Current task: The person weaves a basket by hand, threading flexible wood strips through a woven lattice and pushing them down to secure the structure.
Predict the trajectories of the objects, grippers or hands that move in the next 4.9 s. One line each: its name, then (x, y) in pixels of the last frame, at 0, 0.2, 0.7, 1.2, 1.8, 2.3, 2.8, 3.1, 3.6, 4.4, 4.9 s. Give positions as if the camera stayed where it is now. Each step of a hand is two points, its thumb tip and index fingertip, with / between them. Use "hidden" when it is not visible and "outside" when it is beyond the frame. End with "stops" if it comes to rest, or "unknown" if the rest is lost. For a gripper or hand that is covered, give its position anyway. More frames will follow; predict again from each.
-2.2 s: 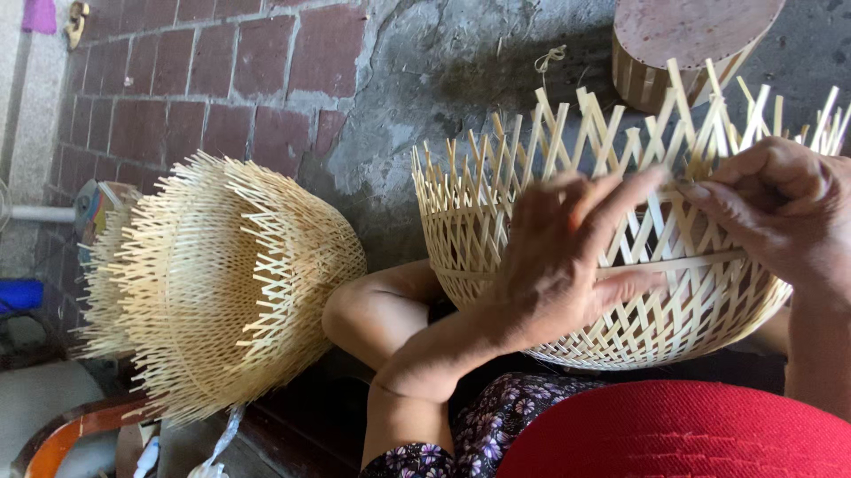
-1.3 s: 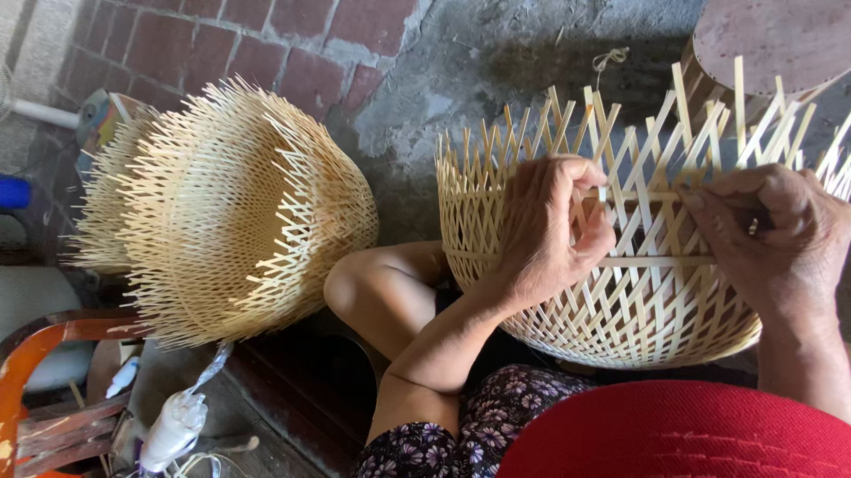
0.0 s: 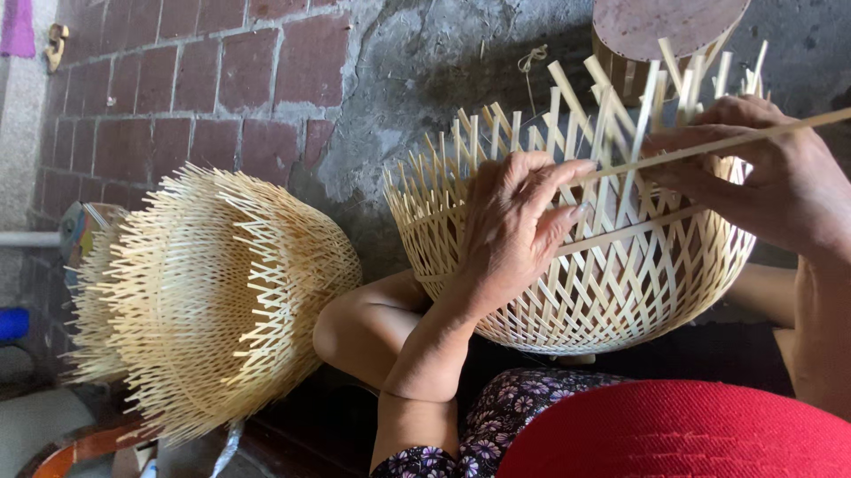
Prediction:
open-lattice bamboo basket: (572, 232) (577, 228) (578, 237) (569, 241) (572, 241) (556, 245) (567, 241) (576, 243) (591, 239) stops
long thin bamboo strip: (691, 151) (703, 142) (695, 192) (699, 246) (681, 205) (663, 152) (685, 159) (651, 181) (651, 176) (645, 179) (641, 182)
left hand: (585, 213)/(582, 172) (584, 212)/(589, 169) (586, 214)/(591, 177) (588, 212)/(587, 183) (581, 216)/(583, 189) (590, 199)/(579, 187) (582, 201)/(575, 180) (571, 200)/(570, 182) (578, 168)/(562, 146) (609, 159)/(573, 95) (617, 160)/(604, 80)
right hand: (666, 176)/(656, 159) (656, 189)/(648, 168) (638, 204)/(637, 153) (611, 189)/(645, 130) (610, 203)/(597, 173) (628, 190)/(647, 170) (704, 171)/(711, 119) (685, 170)/(699, 169) (683, 166)/(709, 180) (676, 168)/(701, 184) (676, 174)/(694, 186)

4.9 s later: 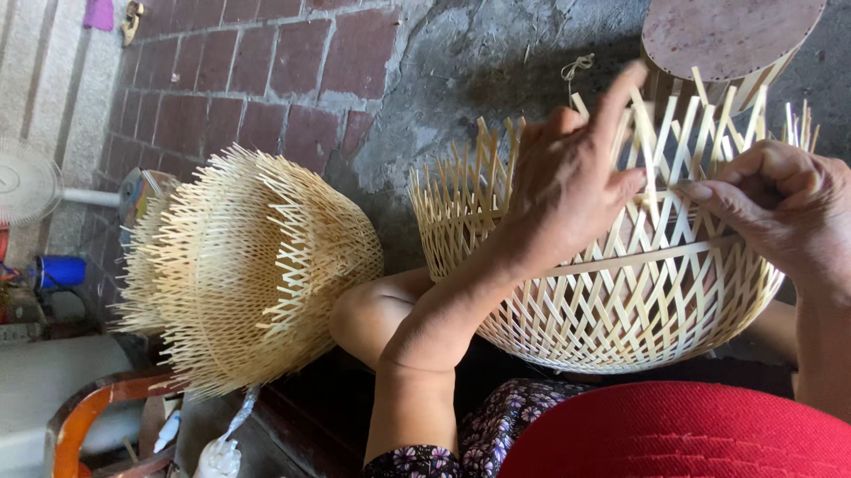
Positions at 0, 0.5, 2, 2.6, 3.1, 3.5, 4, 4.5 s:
open-lattice bamboo basket: (605, 250) (605, 249) (615, 243) (608, 239) (571, 244) (574, 246) (575, 246) (561, 250)
long thin bamboo strip: (668, 195) (669, 193) (711, 172) (711, 172) (730, 162) (736, 178) (753, 185) (752, 222)
left hand: (638, 170)/(629, 90) (654, 173)/(633, 92) (431, 225)/(461, 214) (483, 221)/(478, 203) (553, 220)/(552, 188) (555, 221)/(546, 194) (562, 219)/(549, 192) (565, 219)/(556, 196)
right hand: (702, 190)/(720, 203) (702, 189)/(718, 200) (833, 168)/(809, 163) (832, 171)/(812, 159) (656, 196)/(651, 183) (659, 188)/(661, 170) (630, 213)/(636, 168) (606, 209)/(624, 170)

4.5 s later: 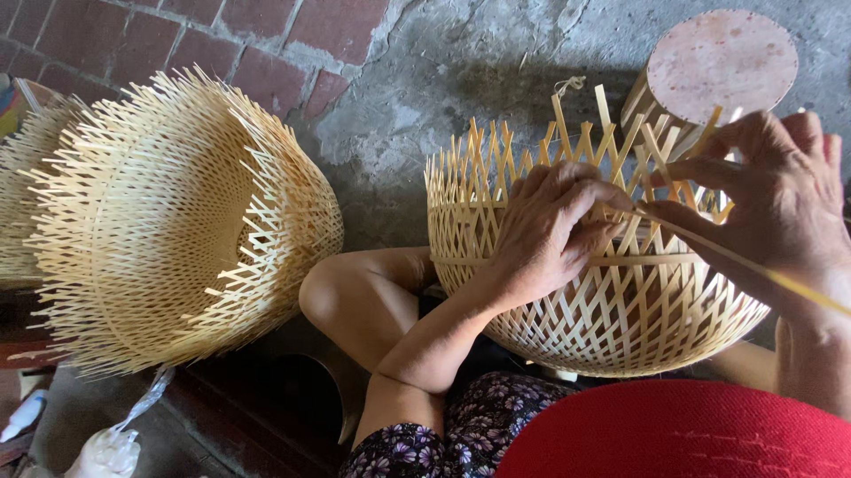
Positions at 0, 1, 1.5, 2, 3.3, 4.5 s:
open-lattice bamboo basket: (601, 258) (592, 253) (596, 252) (610, 259) (639, 255) (618, 255)
long thin bamboo strip: (731, 256) (690, 190) (693, 194) (666, 218) (711, 223) (701, 225)
left hand: (613, 227)/(619, 202) (620, 218)/(604, 201) (609, 212)/(605, 198) (609, 200)/(595, 188) (670, 238)/(690, 202) (670, 227)/(665, 214)
right hand: (649, 223)/(673, 189) (644, 202)/(665, 192) (710, 190)/(728, 182) (703, 211)/(709, 221) (731, 224)/(726, 218) (695, 228)/(731, 226)

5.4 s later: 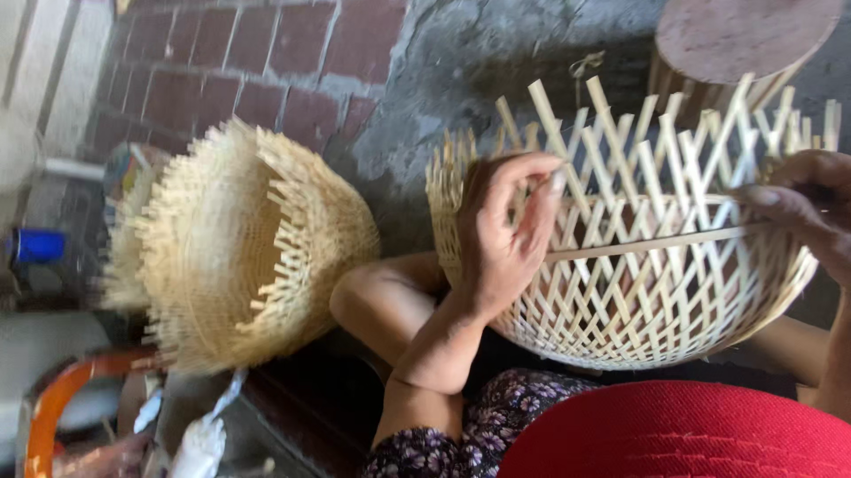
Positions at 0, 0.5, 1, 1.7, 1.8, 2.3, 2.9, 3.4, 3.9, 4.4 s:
open-lattice bamboo basket: (628, 246) (628, 251) (626, 251) (616, 253) (621, 254) (625, 255) (626, 251) (639, 250) (644, 253) (633, 243)
long thin bamboo strip: (711, 198) (729, 200) (732, 202) (715, 205) (720, 206) (709, 209) (705, 205) (699, 207) (708, 211) (663, 203)
left hand: (565, 183)/(558, 162) (575, 177)/(558, 148) (596, 185)/(579, 140) (624, 164)/(611, 141) (623, 171)/(610, 160) (654, 175)/(645, 146) (664, 167)/(672, 130) (707, 180)/(714, 115) (698, 268)/(705, 186) (406, 212)/(401, 194)
right hand: (752, 199)/(769, 214) (751, 199)/(763, 208) (744, 195)/(743, 204) (751, 206)/(773, 223) (751, 204)/(774, 222) (748, 205)/(767, 223) (741, 199)/(751, 214) (749, 201)/(755, 214) (757, 204)/(763, 212) (767, 200)/(778, 197)

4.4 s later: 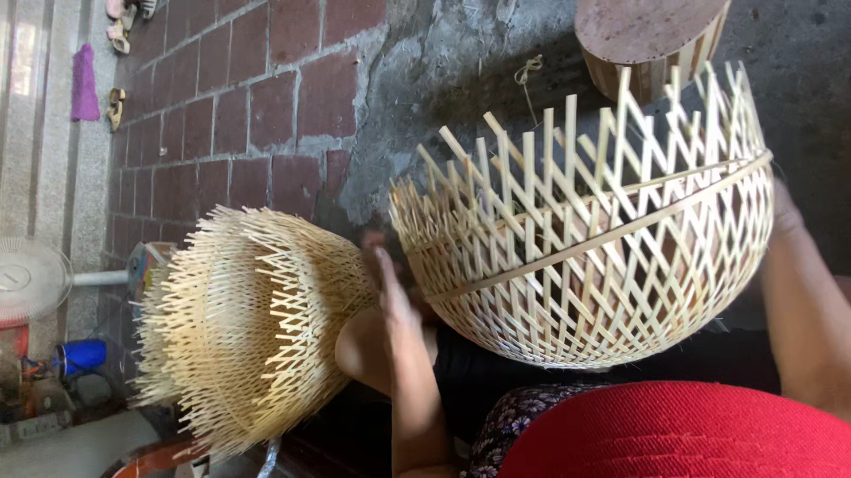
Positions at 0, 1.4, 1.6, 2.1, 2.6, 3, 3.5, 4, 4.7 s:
open-lattice bamboo basket: (588, 239) (546, 251) (548, 251) (556, 251) (564, 254) (569, 254) (557, 262) (560, 259) (568, 256)
long thin bamboo strip: (605, 197) (593, 208) (611, 205) (608, 226) (622, 229) (626, 231) (601, 212) (607, 186) (611, 193)
left hand: (379, 249)/(374, 232) (527, 251)/(508, 222) (544, 244)/(528, 214) (549, 235)/(533, 223) (551, 246)/(533, 229) (556, 245)/(532, 231) (546, 234)/(535, 219) (537, 216)/(522, 214) (552, 211)/(535, 207)
right hand: (695, 177)/(704, 173) (615, 212)/(608, 183) (604, 224)/(601, 197) (597, 203)/(590, 186) (575, 223)/(574, 197) (575, 222)/(571, 190) (575, 224)/(565, 208) (605, 179)/(610, 180) (613, 190)/(625, 191)

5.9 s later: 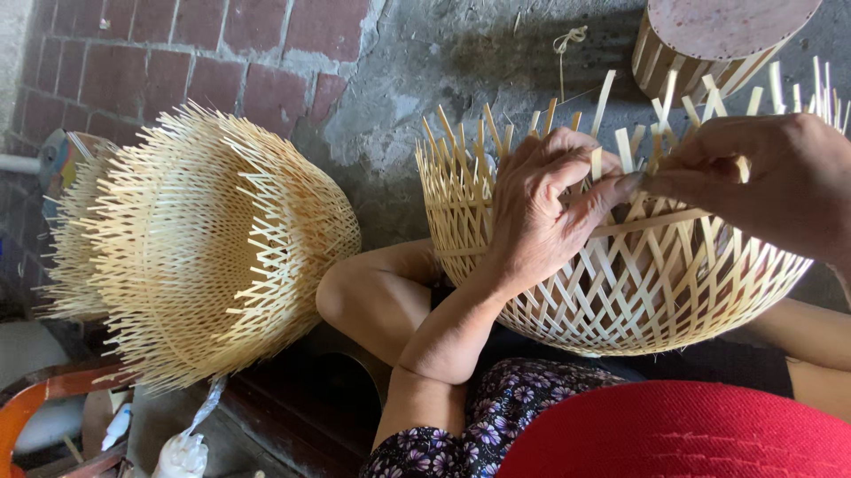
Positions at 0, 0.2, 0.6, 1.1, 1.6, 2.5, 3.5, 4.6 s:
long thin bamboo strip: (644, 179) (638, 186) (648, 183) (657, 200) (663, 200) (651, 192) (641, 205) (671, 206)
left hand: (631, 187)/(612, 180) (625, 184)/(608, 177) (613, 168)/(590, 153) (604, 185)/(563, 118) (609, 188)/(581, 116) (594, 186)/(567, 119) (621, 190)/(600, 153) (626, 211)/(640, 180)
right hand: (667, 189)/(671, 189) (662, 189)/(674, 185) (709, 179)/(726, 168) (722, 219)/(747, 210) (783, 204)/(798, 195) (799, 199)/(801, 214) (673, 204)/(701, 215) (753, 203)/(747, 200)

